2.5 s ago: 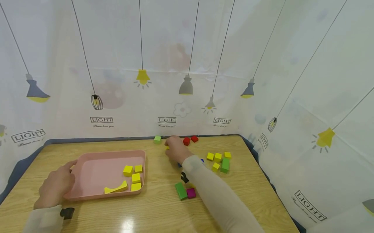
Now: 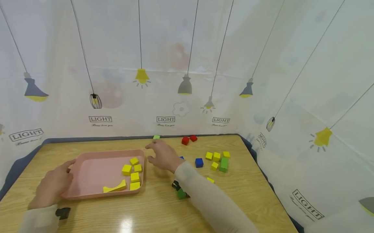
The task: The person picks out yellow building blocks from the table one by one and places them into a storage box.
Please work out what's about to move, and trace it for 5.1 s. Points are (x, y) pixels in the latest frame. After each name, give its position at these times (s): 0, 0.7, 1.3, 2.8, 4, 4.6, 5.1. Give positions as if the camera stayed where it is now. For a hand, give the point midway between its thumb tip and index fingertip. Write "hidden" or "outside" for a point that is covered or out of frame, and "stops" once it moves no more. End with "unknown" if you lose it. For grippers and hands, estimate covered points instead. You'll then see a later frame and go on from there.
yellow cube block: (210, 181) (210, 181) (210, 181) (209, 182) (159, 174) (119, 174) (110, 183)
right hand: (149, 152) (177, 155) (198, 168) (206, 178) (158, 171) (120, 174) (113, 177)

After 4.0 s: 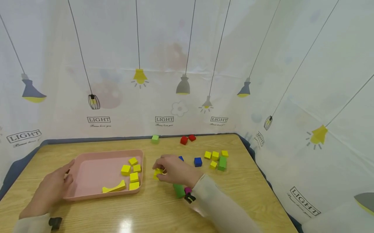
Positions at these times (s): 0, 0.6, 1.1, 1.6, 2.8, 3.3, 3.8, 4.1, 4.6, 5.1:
yellow cube block: (158, 173) (118, 175) (109, 183) stops
yellow rectangular block: (194, 180) (194, 180) (194, 180) (194, 180) (194, 180) (194, 180) (193, 178) (193, 178) (189, 176) (176, 174)
right hand: (157, 171) (119, 174) (112, 177) (122, 174) (178, 171) (189, 177) (189, 178) (189, 178) (185, 175) (173, 173)

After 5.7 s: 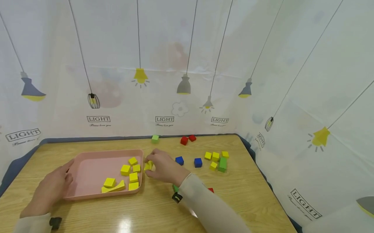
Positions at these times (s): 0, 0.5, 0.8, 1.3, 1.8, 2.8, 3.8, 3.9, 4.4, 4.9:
yellow rectangular block: (149, 166) (123, 167) (116, 170) stops
right hand: (148, 166) (123, 166) (115, 169) (116, 170) (128, 166) (167, 152) (209, 151) (211, 151) stops

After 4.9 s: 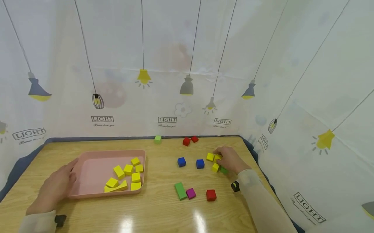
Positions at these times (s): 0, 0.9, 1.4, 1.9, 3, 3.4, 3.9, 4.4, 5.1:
yellow cube block: (217, 157) (215, 154) (201, 153) (181, 154) (152, 155) (135, 156) (123, 159) stops
right hand: (214, 155) (211, 152) (197, 152) (179, 152) (151, 154) (135, 157) (124, 158) (124, 159) (131, 158)

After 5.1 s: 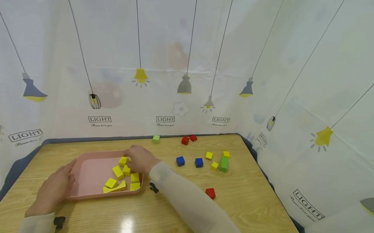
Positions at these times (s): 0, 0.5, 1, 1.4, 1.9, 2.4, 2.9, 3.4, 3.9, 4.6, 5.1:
yellow cube block: (226, 154) (226, 154) (226, 154) (226, 154) (226, 153) (225, 152) (225, 151) (226, 151) (225, 151) (218, 148) (210, 148)
right hand: (129, 158) (140, 155) (158, 151) (178, 147) (203, 144) (219, 147) (222, 149) (222, 151) (222, 150) (215, 146) (206, 146)

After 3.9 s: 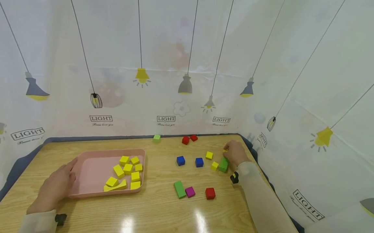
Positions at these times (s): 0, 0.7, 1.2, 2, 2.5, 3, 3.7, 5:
yellow cube block: (226, 151) (218, 147) (210, 147) (190, 150) (170, 156) (146, 163) (105, 178) hidden
right hand: (222, 150) (215, 146) (207, 145) (187, 150) (169, 156) (146, 164) (108, 178) (94, 185)

